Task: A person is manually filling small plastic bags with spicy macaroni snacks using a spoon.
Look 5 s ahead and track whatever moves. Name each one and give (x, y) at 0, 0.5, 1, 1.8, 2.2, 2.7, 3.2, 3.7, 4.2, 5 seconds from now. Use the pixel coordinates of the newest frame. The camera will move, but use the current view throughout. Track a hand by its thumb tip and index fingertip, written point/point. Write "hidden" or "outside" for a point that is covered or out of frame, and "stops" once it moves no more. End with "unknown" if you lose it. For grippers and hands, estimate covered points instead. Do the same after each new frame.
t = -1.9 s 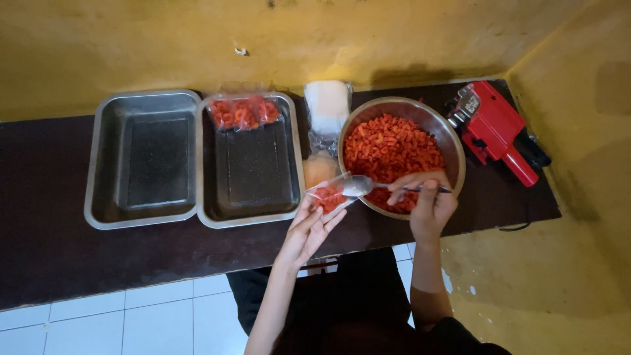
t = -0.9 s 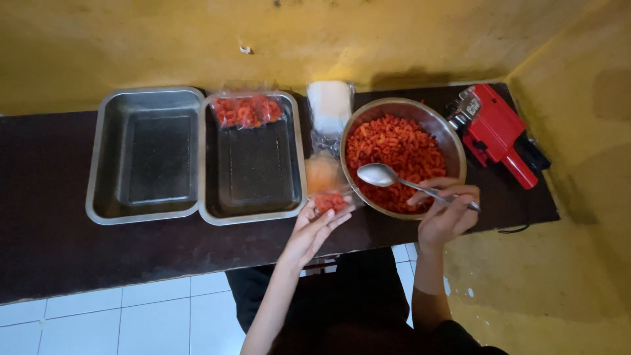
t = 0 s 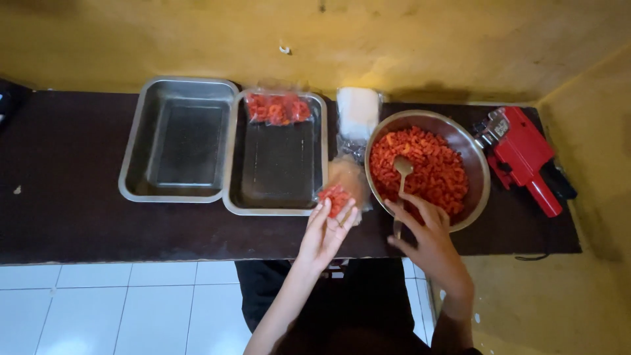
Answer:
small clear plastic bag for macaroni: (336, 197) (292, 183) (272, 147) (301, 113) (302, 112) (299, 108) (279, 113) (260, 114) (259, 112) (259, 117)
left hand: (329, 201)/(335, 193) (300, 188)/(299, 175) (277, 159)/(257, 138) (314, 154)/(313, 134) (313, 153)/(311, 131) (313, 154)/(312, 133) (302, 161)/(300, 138) (289, 155)/(284, 135) (287, 156)/(282, 136) (314, 186)/(313, 167)
right hand: (391, 237)/(386, 204) (299, 185)/(298, 159) (279, 139)/(281, 136) (300, 116)/(305, 107) (308, 111)/(305, 107) (306, 115)/(302, 102) (285, 113)/(281, 110) (263, 112)/(259, 110) (273, 109)/(263, 96) (331, 174)/(326, 157)

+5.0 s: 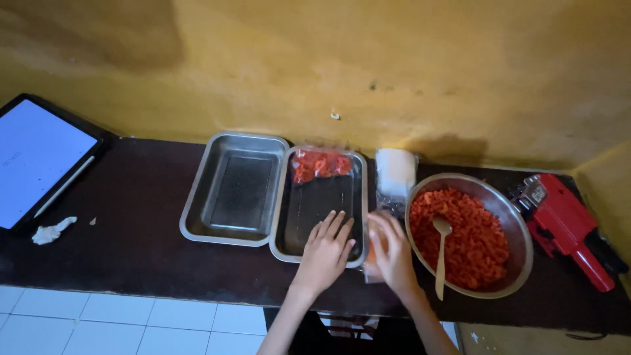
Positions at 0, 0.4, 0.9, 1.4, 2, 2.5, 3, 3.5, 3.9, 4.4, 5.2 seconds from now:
metal spoon: (441, 254) (441, 254) (441, 254) (441, 254) (441, 254) (443, 256) (473, 275) (453, 282) (453, 282) (451, 279) (434, 281)
small clear plastic bag for macaroni: hidden hidden (379, 246) (380, 260) (380, 261) (389, 257) (391, 258) (388, 261) (388, 262) (387, 262) (395, 275)
left hand: (354, 240)/(353, 221) (360, 250)/(362, 231) (373, 274)/(379, 260) (373, 275)/(376, 268) (370, 260)/(378, 258) (385, 262)/(391, 262) (387, 262)/(389, 263) (392, 265)/(393, 266) (392, 266)/(393, 268) (393, 266)/(392, 264) (394, 264)/(399, 245)
right hand: (371, 230)/(366, 213) (370, 253)/(369, 236) (373, 260)/(371, 244) (388, 264)/(385, 247) (423, 298)/(419, 287) (439, 282)/(432, 266) (519, 305)/(513, 295) (502, 319)/(489, 304) (498, 318)/(486, 303) (502, 315)/(483, 302) (469, 278)/(452, 277)

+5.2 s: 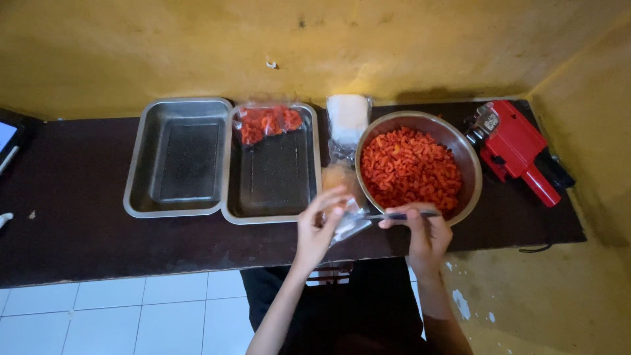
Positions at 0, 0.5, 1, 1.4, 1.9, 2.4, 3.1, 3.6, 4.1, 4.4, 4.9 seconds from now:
metal spoon: (383, 217) (382, 211) (428, 204) (407, 196) (415, 197) (428, 201) (410, 206) (400, 197) (393, 205) (399, 201) (407, 190)
small clear plastic bag for macaroni: (345, 217) (343, 210) (334, 198) (333, 202) (350, 207) (347, 204) (351, 208) (353, 202) (361, 204) (352, 204) (346, 191)
left hand: (343, 207)/(346, 188) (351, 217)/(345, 200) (327, 196)/(327, 196) (324, 197)/(327, 199) (342, 205)/(347, 208) (338, 203)/(341, 205) (354, 211)/(355, 209) (346, 211)/(314, 176) (347, 214)/(314, 177) (338, 209)/(341, 189) (330, 203)/(325, 178)
right hand: (414, 209)/(400, 212) (420, 209)/(408, 211) (480, 214)/(470, 214) (425, 196)/(414, 198) (440, 197)/(426, 202) (471, 198)/(459, 203) (450, 197)/(437, 205) (434, 207)/(421, 210) (421, 210)/(408, 213) (440, 209)/(426, 214) (430, 193)/(418, 197)

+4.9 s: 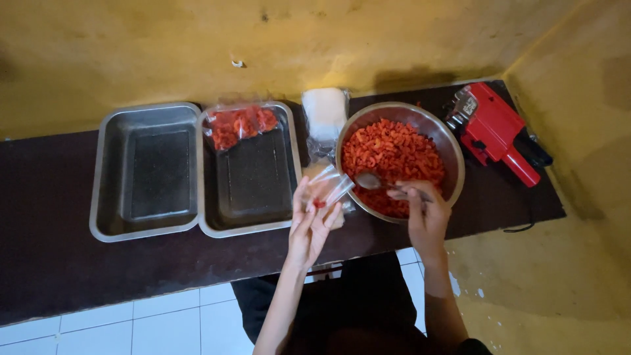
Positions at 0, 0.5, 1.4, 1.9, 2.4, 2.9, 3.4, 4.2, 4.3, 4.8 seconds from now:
metal spoon: (389, 187) (395, 189) (383, 188) (398, 187) (436, 208) (438, 177) (415, 193) (419, 199) (419, 200) (402, 195)
right hand: (413, 187)/(401, 192) (421, 188)/(409, 194) (393, 212)/(387, 210) (398, 196)/(395, 202) (469, 191)/(457, 199) (488, 172)/(469, 177) (451, 189)/(429, 201) (466, 193)/(442, 204) (471, 195)/(447, 204) (437, 189)/(420, 205)

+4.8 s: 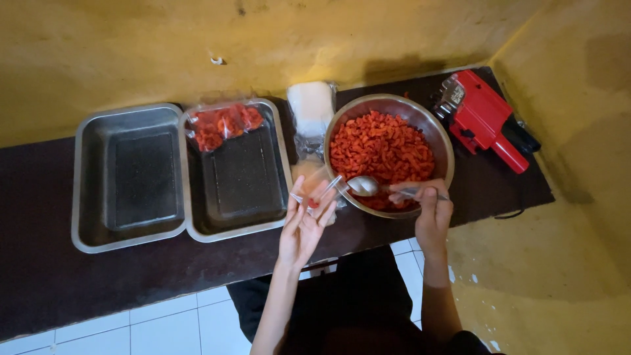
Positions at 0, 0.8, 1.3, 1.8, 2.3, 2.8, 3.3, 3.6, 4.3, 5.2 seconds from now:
metal spoon: (391, 190) (410, 192) (405, 180) (392, 181) (411, 189) (404, 188) (403, 190) (408, 192) (412, 193) (397, 177)
right hand: (427, 183)/(410, 199) (465, 181)/(449, 193) (468, 174)/(449, 183) (452, 177)/(434, 186) (465, 197)/(433, 196) (456, 187)/(426, 197) (454, 180)/(428, 194) (457, 175)/(434, 192) (470, 178)/(447, 191) (469, 169)/(443, 179)

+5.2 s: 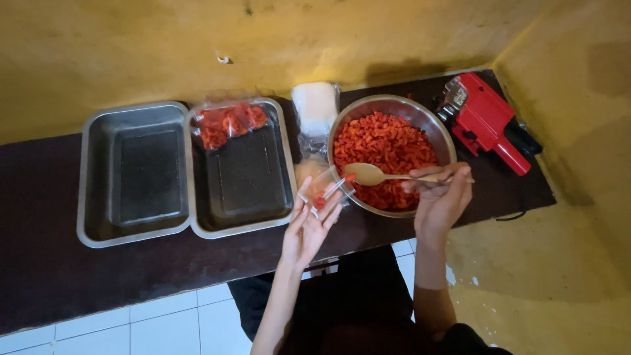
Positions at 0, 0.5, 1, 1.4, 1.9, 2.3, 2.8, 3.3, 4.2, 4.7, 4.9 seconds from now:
metal spoon: (400, 177) (396, 178) (408, 183) (405, 195) (410, 195) (415, 192) (391, 186) (402, 187) (404, 192) (407, 190) (408, 190)
right hand: (472, 169)/(446, 178) (462, 174)/(438, 182) (466, 183)/(436, 191) (460, 193)/(425, 199) (472, 180)/(448, 193) (475, 178)/(452, 190) (449, 189)/(418, 195) (440, 186)/(415, 196) (456, 181)/(428, 193) (465, 178)/(443, 192) (466, 179)/(444, 191)

